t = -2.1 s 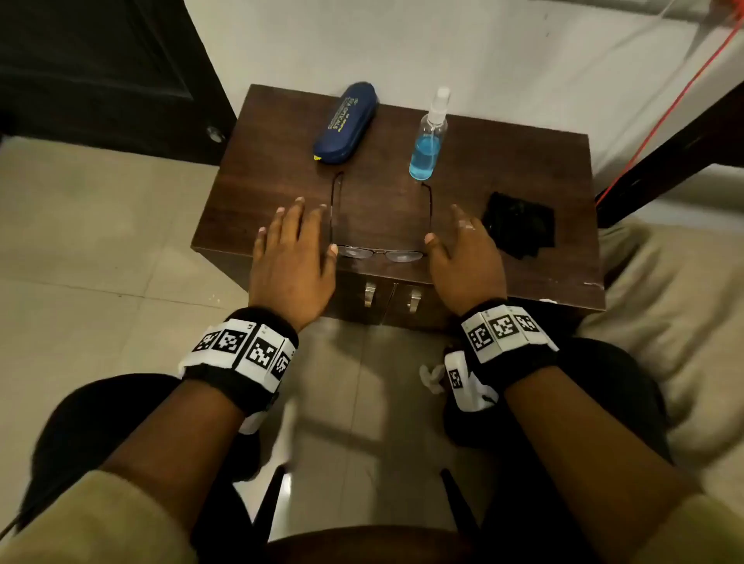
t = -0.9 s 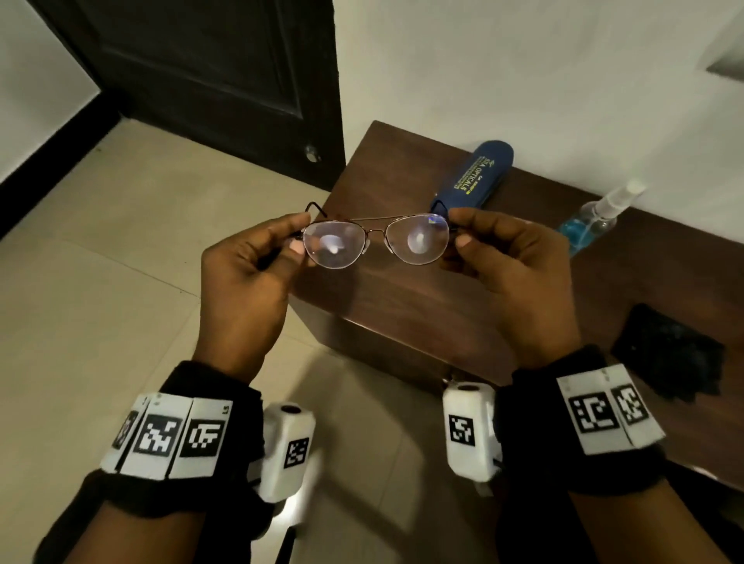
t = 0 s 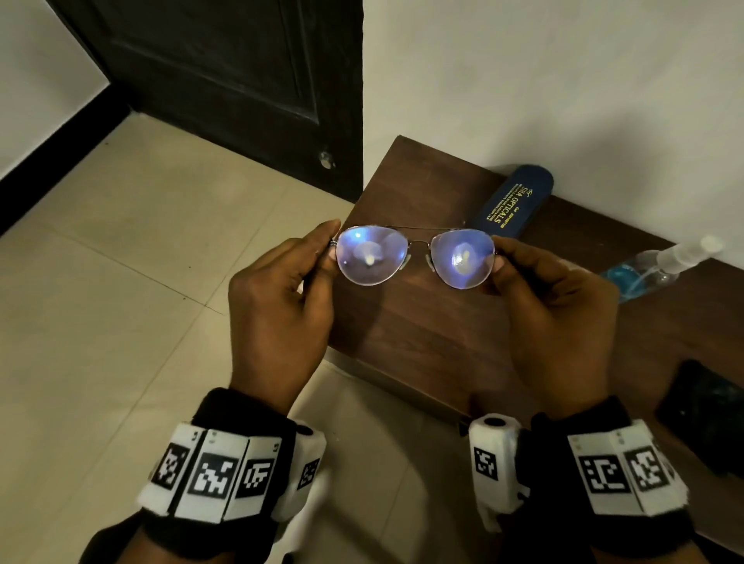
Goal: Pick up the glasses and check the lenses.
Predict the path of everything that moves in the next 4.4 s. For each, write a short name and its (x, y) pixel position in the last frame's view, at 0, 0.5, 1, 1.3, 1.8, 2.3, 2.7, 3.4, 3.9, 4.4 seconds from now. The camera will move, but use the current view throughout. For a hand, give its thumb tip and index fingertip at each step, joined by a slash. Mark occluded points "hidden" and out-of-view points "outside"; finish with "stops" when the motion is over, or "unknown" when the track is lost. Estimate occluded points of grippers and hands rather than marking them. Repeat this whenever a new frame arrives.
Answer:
metal-framed eyeglasses: (416, 252) (426, 251) (434, 252) (429, 254) (413, 267) (437, 240) (438, 242) (438, 244) (447, 260) (438, 258)
left hand: (324, 250)/(328, 220) (339, 251)/(342, 222) (347, 250)/(350, 222) (335, 247)/(352, 220) (316, 229)/(332, 222) (359, 248)/(356, 234) (359, 248)/(360, 233) (361, 250)/(360, 236) (361, 239)/(358, 212) (345, 227)/(357, 221)
right hand: (490, 256)/(490, 234) (505, 254)/(506, 231) (512, 255)/(511, 233) (524, 266)/(508, 238) (508, 257)/(505, 256) (515, 258)/(523, 240) (517, 256)/(523, 241) (517, 258)/(525, 240) (530, 248)/(570, 216) (514, 257)/(531, 227)

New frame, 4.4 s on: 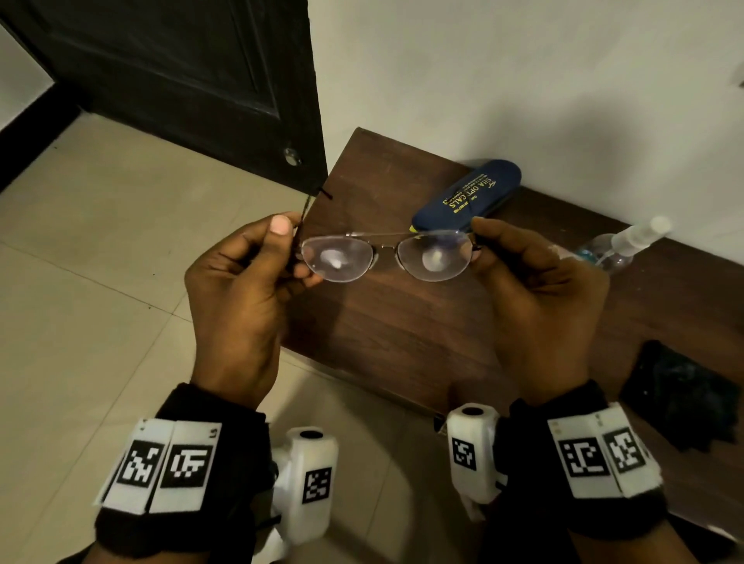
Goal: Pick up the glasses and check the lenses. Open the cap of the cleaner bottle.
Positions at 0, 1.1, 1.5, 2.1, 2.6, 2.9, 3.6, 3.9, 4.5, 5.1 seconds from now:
metal-framed eyeglasses: (386, 254) (396, 238) (404, 246) (408, 283) (398, 366) (414, 382) (420, 381) (434, 391) stops
spray bottle of blue cleaner: (614, 249) (614, 249) (614, 249) (614, 249) (614, 249) (614, 249) (614, 249) (614, 249) (613, 267) (606, 260)
small clear bottle cap: (657, 227) (657, 227) (657, 227) (657, 227) (657, 227) (657, 227) (657, 227) (657, 227) (656, 227) (687, 263)
left hand: (290, 225)/(303, 218) (313, 239)/(305, 210) (320, 247)/(312, 222) (306, 252)/(324, 243) (326, 327)/(332, 325) (348, 352)/(353, 355) (360, 350)/(361, 353) (378, 325)/(369, 339) (594, 275)/(574, 231) (574, 284)/(585, 223)
right hand: (468, 248)/(483, 216) (477, 241)/(482, 219) (481, 246)/(485, 224) (493, 275)/(494, 248) (462, 320)/(459, 318) (472, 338)/(474, 328) (471, 336)/(473, 327) (550, 310)/(547, 303) (668, 239)/(690, 211) (683, 258)/(674, 254)

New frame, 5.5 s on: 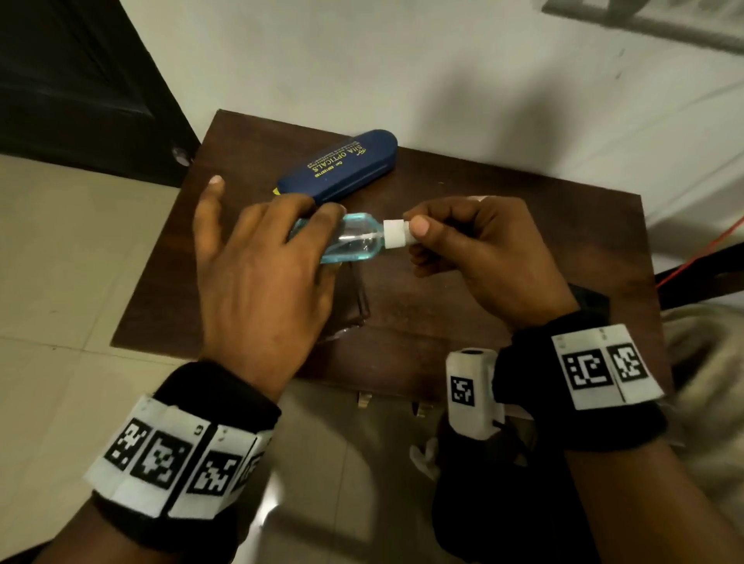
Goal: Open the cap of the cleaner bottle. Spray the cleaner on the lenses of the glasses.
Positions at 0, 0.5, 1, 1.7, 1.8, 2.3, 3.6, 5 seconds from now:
metal-framed eyeglasses: (343, 326) (343, 326) (343, 326) (343, 326) (343, 326) (343, 326) (253, 270) (196, 209)
spray bottle of blue cleaner: (356, 237) (341, 240) (345, 211) (413, 239) (414, 243) (412, 246) (417, 236) (307, 251)
small clear bottle cap: (416, 231) (400, 240) (451, 207) (485, 257) (481, 265) (474, 265) stops
left hand: (323, 272)/(323, 212) (306, 267)/(315, 213) (345, 233)/(318, 185) (433, 261)/(403, 236) (434, 265)/(402, 241) (407, 274)/(366, 190) (237, 280)/(233, 290) (175, 199)/(190, 230)
right hand: (413, 223)/(402, 220) (397, 246)/(386, 220) (440, 210)/(431, 183) (481, 255)/(476, 243) (476, 266)/(474, 256) (442, 225)/(486, 167) (405, 227)/(454, 135) (268, 260)/(275, 171)

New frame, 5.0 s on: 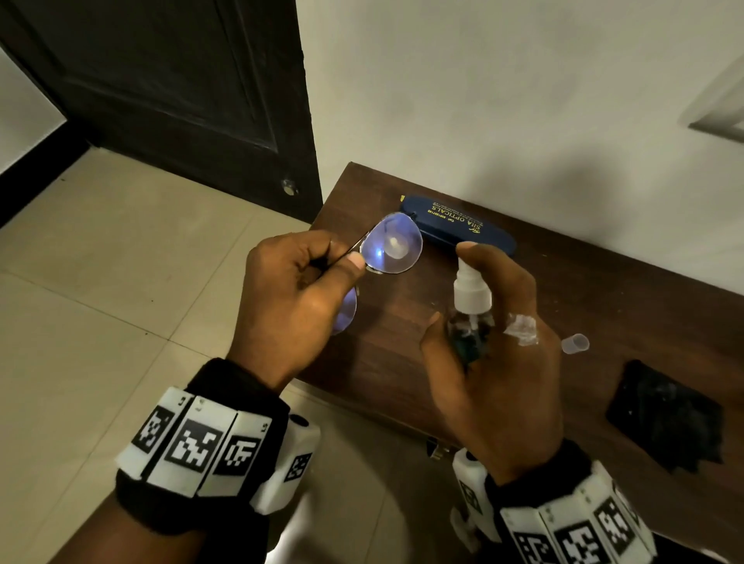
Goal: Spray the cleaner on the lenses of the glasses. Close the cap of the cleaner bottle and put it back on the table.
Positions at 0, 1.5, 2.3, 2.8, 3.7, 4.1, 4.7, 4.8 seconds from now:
metal-framed eyeglasses: (370, 263) (377, 216) (412, 246) (446, 268) (380, 305) (386, 328) (388, 342) (387, 343)
spray bottle of blue cleaner: (471, 320) (443, 348) (485, 348) (468, 353) (514, 337) (514, 328) (499, 325) (498, 326)
left hand: (354, 252)/(355, 277) (370, 235)/(369, 221) (406, 259)/(403, 272) (437, 283)/(429, 301) (360, 326)/(367, 319) (379, 334)/(377, 338) (379, 344)/(380, 354) (378, 344)/(381, 348)
right hand: (433, 321)/(465, 251) (402, 351)/(414, 271) (447, 358)/(462, 280) (414, 365)/(436, 301) (470, 336)/(535, 257) (473, 325)/(545, 253) (459, 324)/(530, 254) (457, 324)/(527, 255)

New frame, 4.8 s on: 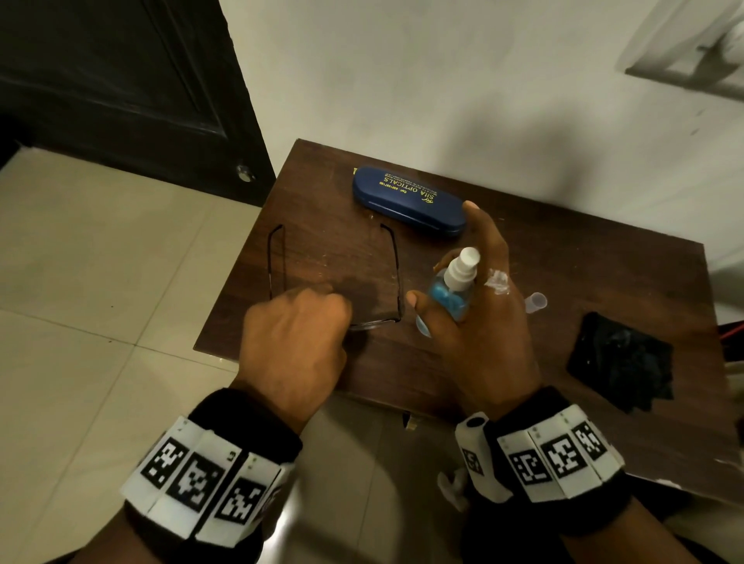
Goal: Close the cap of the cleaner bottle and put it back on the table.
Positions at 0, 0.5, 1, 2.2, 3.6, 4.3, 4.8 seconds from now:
metal-framed eyeglasses: (353, 322) (290, 315) stops
spray bottle of blue cleaner: (450, 292) (462, 293) (461, 269) (448, 269) (607, 254) (588, 271) (586, 272)
small clear bottle cap: (535, 303) (535, 303) (535, 303) (539, 265) (659, 225) (640, 237) (642, 239)
left hand: (336, 324)/(340, 328) (436, 340)/(419, 286) (439, 299)/(419, 254) (414, 300)/(404, 249) (570, 284)/(579, 237) (566, 299)/(566, 263) (526, 342)/(514, 343)
right hand: (412, 294)/(471, 217) (431, 280)/(511, 206) (566, 288)/(582, 274) (523, 275)/(530, 258) (591, 275)/(609, 241) (579, 294)/(593, 259) (620, 346)/(620, 316)

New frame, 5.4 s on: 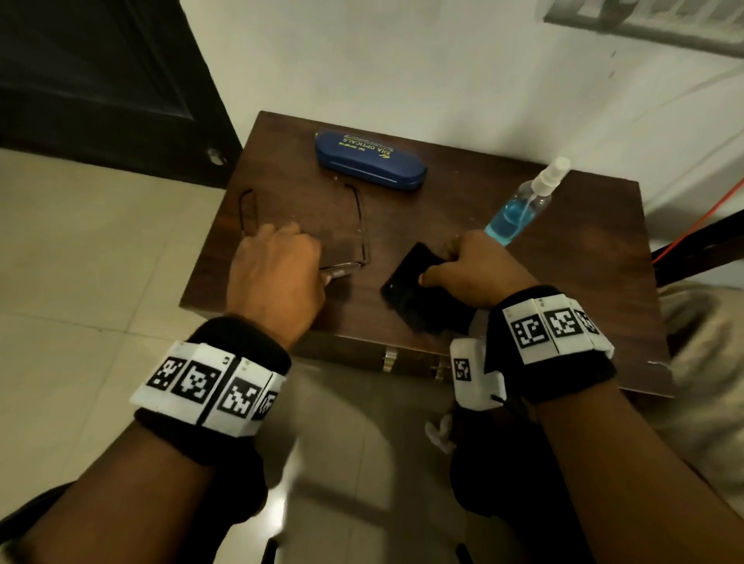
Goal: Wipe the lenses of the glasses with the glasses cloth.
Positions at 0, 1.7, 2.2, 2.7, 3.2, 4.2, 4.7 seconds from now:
metal-framed eyeglasses: (325, 267) (320, 238) (309, 268) (328, 248) (339, 259) (310, 285) (310, 261)
black cleaning cloth: (423, 291) hidden hidden (266, 100) (317, 92) (315, 108) (314, 115)
left hand: (334, 271)/(319, 257) (293, 197)/(299, 203) (297, 194)/(292, 206) (301, 184)/(292, 210) (318, 184)/(310, 223) (304, 182)/(304, 207) (311, 173)/(314, 200)

